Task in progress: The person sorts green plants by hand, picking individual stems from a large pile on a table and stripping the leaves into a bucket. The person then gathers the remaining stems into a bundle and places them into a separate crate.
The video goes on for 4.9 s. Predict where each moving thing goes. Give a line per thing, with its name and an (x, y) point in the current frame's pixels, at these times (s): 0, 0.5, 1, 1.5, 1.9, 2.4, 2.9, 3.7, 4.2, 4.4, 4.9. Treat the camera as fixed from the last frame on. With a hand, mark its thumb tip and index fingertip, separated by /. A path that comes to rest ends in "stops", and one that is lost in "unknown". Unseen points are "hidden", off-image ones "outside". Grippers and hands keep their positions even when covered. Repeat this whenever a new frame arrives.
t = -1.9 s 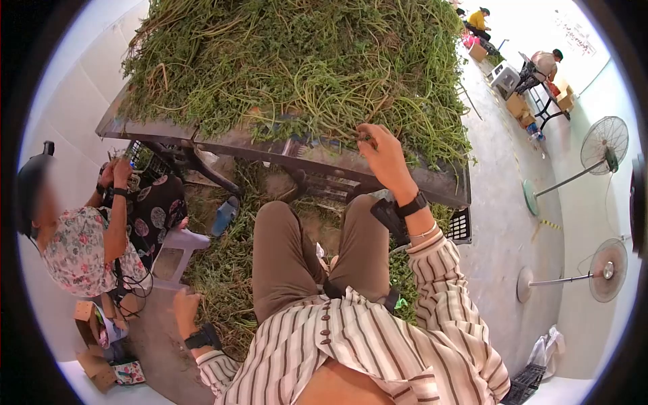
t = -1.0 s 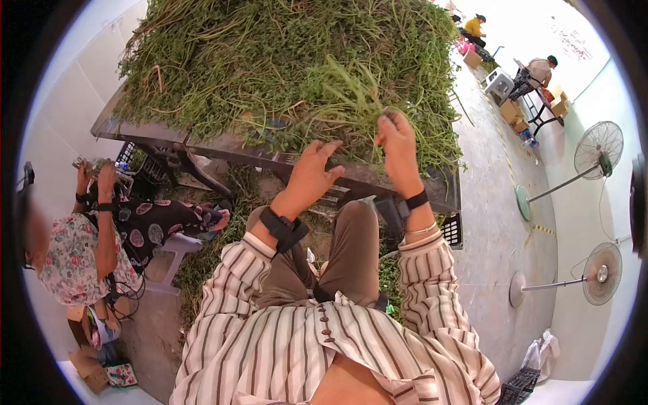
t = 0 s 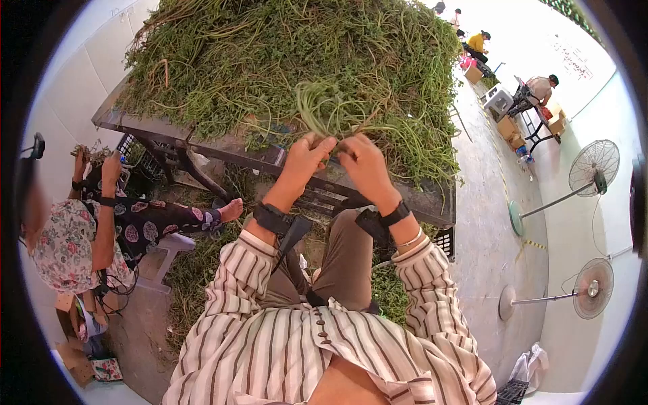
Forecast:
green plant with pinkish root: (326, 116) (317, 115) (257, 109) (303, 128) (309, 148) (309, 151) (310, 157) (311, 157) (310, 167) (315, 164) (328, 167)
left hand: (332, 138)/(330, 138) (310, 129)/(314, 135) (258, 117)/(263, 122) (301, 150)/(308, 151) (310, 172)/(315, 188) (318, 174)/(309, 177) (313, 179)/(309, 179) (322, 175)/(328, 176) (320, 173)/(323, 174) (315, 173)/(317, 176) (290, 163)/(298, 165)
right hand: (343, 154)/(344, 149) (364, 153)/(374, 137) (378, 146)/(379, 134) (321, 158)/(317, 147) (332, 147)/(327, 144) (336, 151)/(329, 155) (335, 157)/(326, 163) (337, 169)/(327, 162) (326, 179)/(319, 171) (334, 175)/(327, 173) (357, 170)/(344, 170)

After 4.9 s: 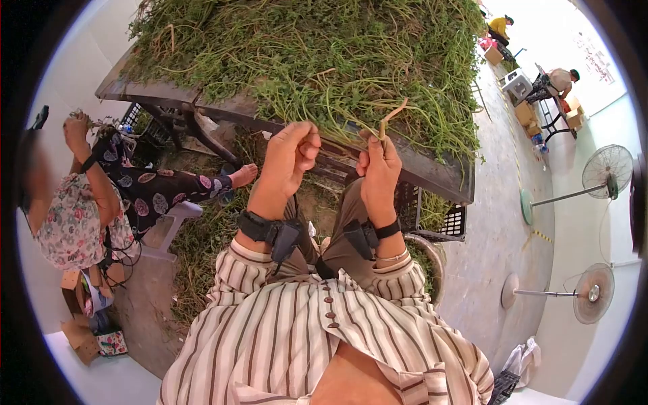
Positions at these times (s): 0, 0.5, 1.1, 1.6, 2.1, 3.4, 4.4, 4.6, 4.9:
green plant with pinkish root: (346, 130) (351, 132) (347, 137) (348, 138) (357, 143) (366, 147) (354, 149) (357, 155) (360, 154)
left hand: (306, 124)/(314, 127) (342, 141)/(342, 132) (315, 133)/(317, 134) (317, 127)/(327, 128) (346, 141)/(345, 135) (351, 132)/(357, 121) (332, 102)/(334, 98) (292, 87)/(294, 85) (295, 90)/(305, 95)
right hand: (378, 135)/(363, 135) (368, 142)/(359, 139) (373, 140)/(363, 142) (376, 142)/(367, 145) (374, 148)/(365, 144) (385, 153)/(376, 152) (373, 157)/(366, 157) (384, 159)/(377, 158) (394, 157)/(384, 157)

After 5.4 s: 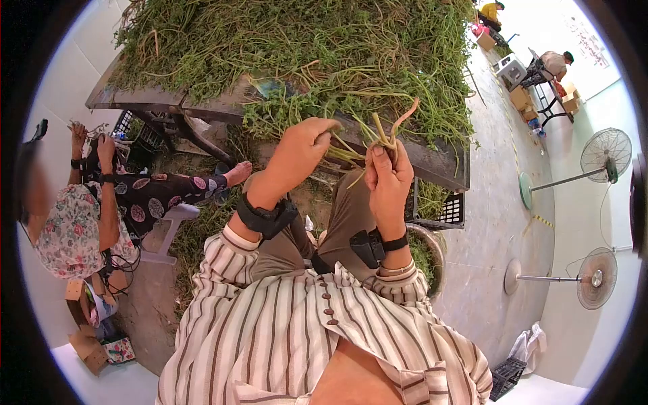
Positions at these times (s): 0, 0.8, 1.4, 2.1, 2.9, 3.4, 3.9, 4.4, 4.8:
green plant with pinkish root: (352, 150) (335, 156) (348, 155) (355, 147) (352, 151) (350, 150) (348, 150) (357, 143) (356, 148)
left hand: (329, 132)/(335, 123) (309, 127)/(316, 118) (220, 84)/(222, 82) (338, 152)/(343, 142) (342, 163)/(343, 147) (341, 164)/(345, 154) (312, 134)/(316, 125) (248, 110)/(258, 116) (315, 168)/(310, 168)
right hand: (381, 146)/(375, 147) (352, 164)/(352, 158) (379, 154)/(380, 155) (384, 143)/(387, 149) (381, 147)/(381, 146) (372, 151)/(374, 150) (373, 150)/(369, 147) (400, 146)/(402, 149) (397, 147)/(398, 151)

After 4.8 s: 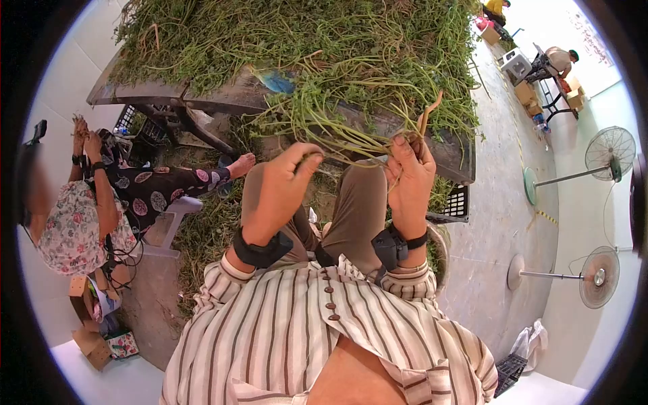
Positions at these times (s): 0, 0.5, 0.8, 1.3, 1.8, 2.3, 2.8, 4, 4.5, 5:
green plant with pinkish root: (359, 137) (356, 140) (354, 144) (382, 150) (392, 136) (373, 145) (375, 150) (363, 156) (356, 162) (399, 155)
left hand: (318, 157)/(313, 157) (321, 162)/(322, 144) (295, 155)/(299, 140) (192, 118)/(193, 111) (263, 124)/(268, 141) (328, 144)/(328, 135) (255, 99)/(264, 103) (305, 141)/(309, 125) (277, 122)/(287, 104) (211, 84)/(221, 92)
right hand: (402, 136)/(403, 140) (396, 138)/(396, 142) (399, 143)/(398, 143) (447, 154)/(444, 152) (441, 146)/(439, 150) (421, 150)/(420, 154) (429, 158)/(425, 153) (422, 161)/(420, 155) (408, 167)/(405, 160) (447, 162)/(444, 157)

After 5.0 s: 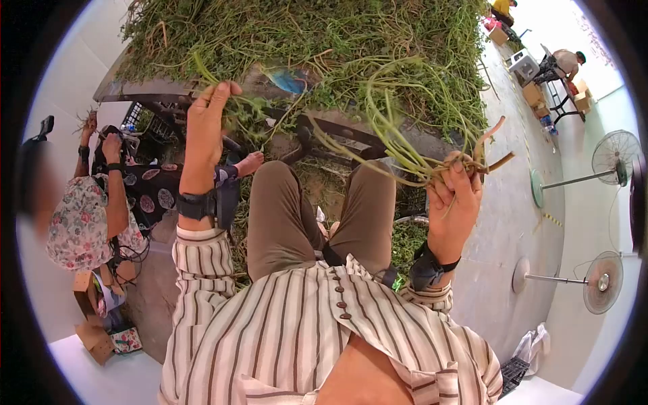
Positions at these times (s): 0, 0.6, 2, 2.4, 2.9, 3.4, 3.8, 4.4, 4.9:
green plant with pinkish root: (410, 157) (377, 148) (370, 165) (392, 178) (366, 165) (342, 165) (351, 153) (357, 147) (353, 146)
leafy green sprig: (235, 103) (351, 178) hidden hidden hidden hidden hidden hidden hidden
leafy green sprig: hidden hidden hidden (310, 54) (309, 106) (352, 166) (359, 164) (361, 170) (339, 185)
left hand: (221, 83)/(231, 91) (372, 163)/(368, 168) (314, 103)/(299, 92) (306, 60)/(298, 57) (328, 119)/(317, 113) (365, 183)/(365, 167) (352, 173)/(355, 165) (363, 182)/(351, 183) (357, 155)/(354, 170)
right hand: (457, 164)/(454, 159) (381, 167)/(375, 156) (395, 164)/(391, 157) (436, 187)/(433, 180) (394, 161)/(389, 154) (355, 169)/(354, 156) (376, 159)/(366, 155) (378, 156)/(370, 158) (382, 153)/(377, 157)

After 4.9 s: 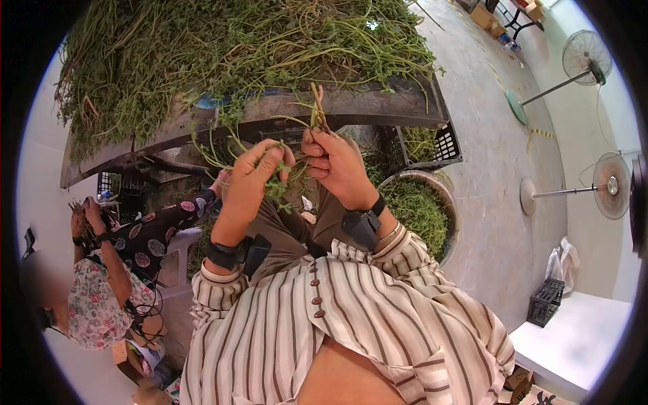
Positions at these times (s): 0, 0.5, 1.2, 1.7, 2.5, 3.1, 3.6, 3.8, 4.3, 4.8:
green plant with pinkish root: (283, 137) (270, 155) (283, 155) (291, 157) (314, 168) (319, 165) (394, 145) (408, 109) (360, 110) (335, 124)
leafy green sprig: (276, 184) (414, 161) hidden hidden hidden hidden hidden hidden hidden hidden
left hand: (281, 147)/(288, 163) (403, 184)/(412, 129) (241, 168)/(242, 155) (211, 164)/(212, 157) (259, 151)/(262, 130) (217, 129)/(216, 114) (111, 159)/(117, 159) (155, 146)/(163, 148) (229, 123)/(245, 123) (260, 135)/(265, 115)
right hand: (316, 131)/(313, 137) (310, 134)/(305, 139) (323, 128)/(317, 136) (330, 139)/(325, 148) (342, 149)/(334, 162) (383, 160)/(373, 170) (495, 151)/(486, 161) (477, 121)/(468, 127) (439, 112)/(431, 121) (417, 113)/(411, 123)

